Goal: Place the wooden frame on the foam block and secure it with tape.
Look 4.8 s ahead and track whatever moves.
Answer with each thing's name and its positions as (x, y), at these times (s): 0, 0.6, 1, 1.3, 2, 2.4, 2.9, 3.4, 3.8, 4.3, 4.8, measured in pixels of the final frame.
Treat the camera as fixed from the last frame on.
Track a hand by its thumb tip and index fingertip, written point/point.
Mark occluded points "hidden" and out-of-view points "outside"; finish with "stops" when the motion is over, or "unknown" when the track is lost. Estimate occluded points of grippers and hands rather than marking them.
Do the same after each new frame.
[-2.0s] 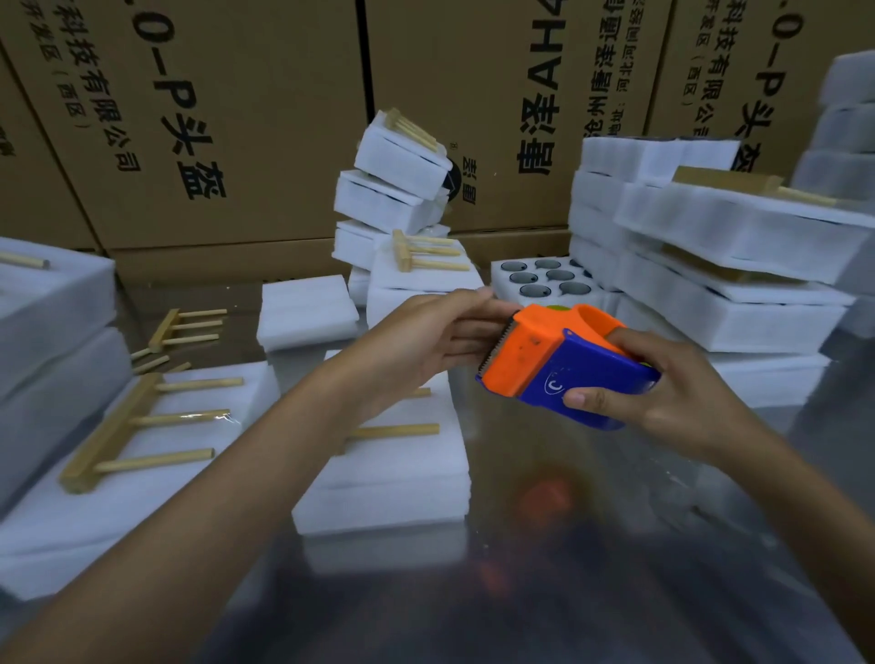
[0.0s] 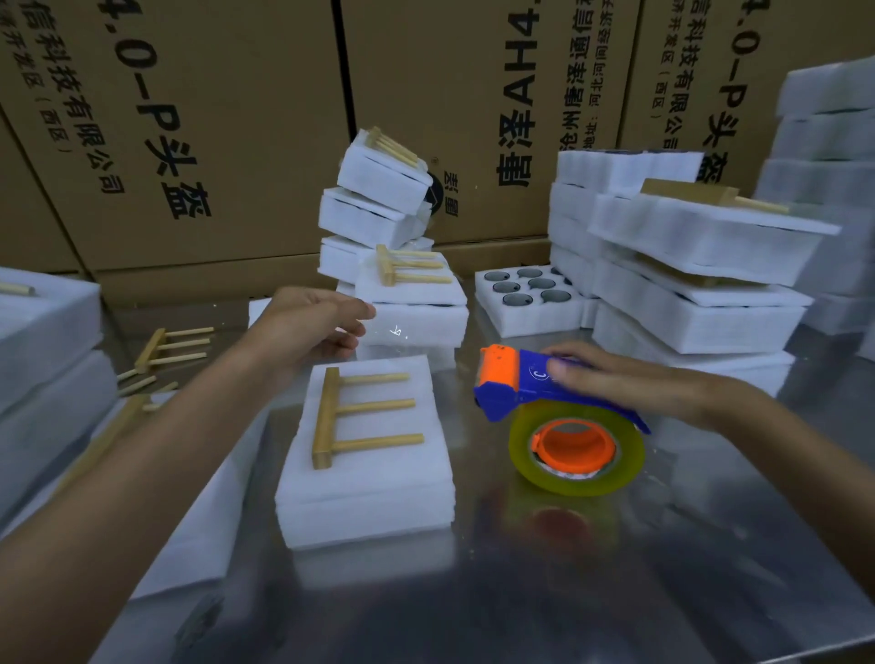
orange and blue tape dispenser: (561, 411) (542, 384) (494, 342) (554, 373) (549, 378) (548, 385) (544, 385) (543, 386) (542, 385) (540, 388) (577, 393)
strip of clear tape: (417, 337) (394, 335) (316, 312) (346, 351) (360, 378) (371, 390) (383, 403) hidden hidden hidden (452, 412)
left hand: (373, 311)/(370, 315) (331, 317)/(333, 317) (229, 303)/(226, 304) (205, 355)/(206, 355) (242, 387)/(225, 383) (264, 410)/(273, 394) (297, 420)/(306, 406) (376, 359)/(373, 329) (426, 407)/(406, 354) (440, 403)/(446, 373) (442, 405)/(448, 373)
right hand: (542, 397)/(527, 367) (536, 410)/(530, 333) (511, 371)/(478, 289) (577, 400)/(531, 330) (569, 396)/(528, 339) (565, 398)/(524, 342) (559, 400)/(523, 342) (554, 399)/(519, 344) (552, 400)/(516, 342) (551, 398)/(510, 344) (594, 407)/(546, 348)

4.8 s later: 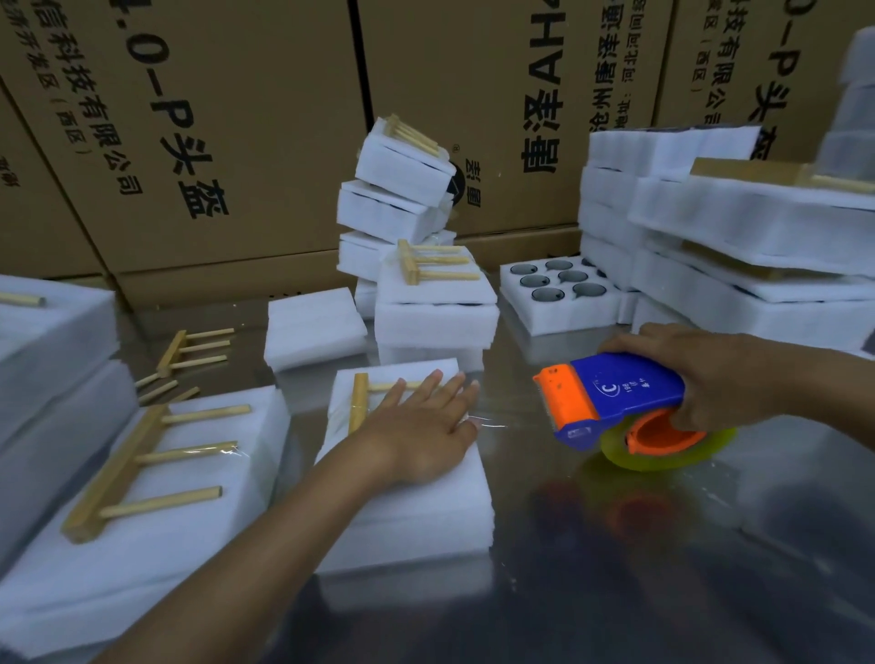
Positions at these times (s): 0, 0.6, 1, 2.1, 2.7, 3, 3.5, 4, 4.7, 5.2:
orange and blue tape dispenser: (626, 403) (618, 398) (610, 408) (595, 393) (598, 405) stops
white foam block: (406, 465) (406, 465) (406, 465) (406, 465) (406, 465) (406, 465) (406, 465) (406, 465) (400, 462) (405, 446)
strip of clear tape: (485, 422) (497, 411) (505, 404) (490, 394) (491, 394) (492, 391) (466, 419) (428, 417) (407, 418) (417, 413)
left hand: (475, 415)/(479, 378) (501, 364)/(477, 403) (513, 390)/(501, 411) (496, 366)/(497, 381) (489, 364)/(504, 377) (488, 364)/(505, 381) (456, 343)/(465, 321) (418, 314)/(428, 292) (350, 406)/(370, 410) (353, 398)/(347, 364)
right hand: (645, 417)/(590, 352) (636, 409)/(590, 341) (616, 409)/(565, 354) (554, 420)/(576, 359) (508, 372)/(499, 390) (506, 392)/(520, 378) (513, 432)/(489, 418) (459, 451)/(468, 440) (441, 421)/(456, 395) (455, 424)/(458, 375)

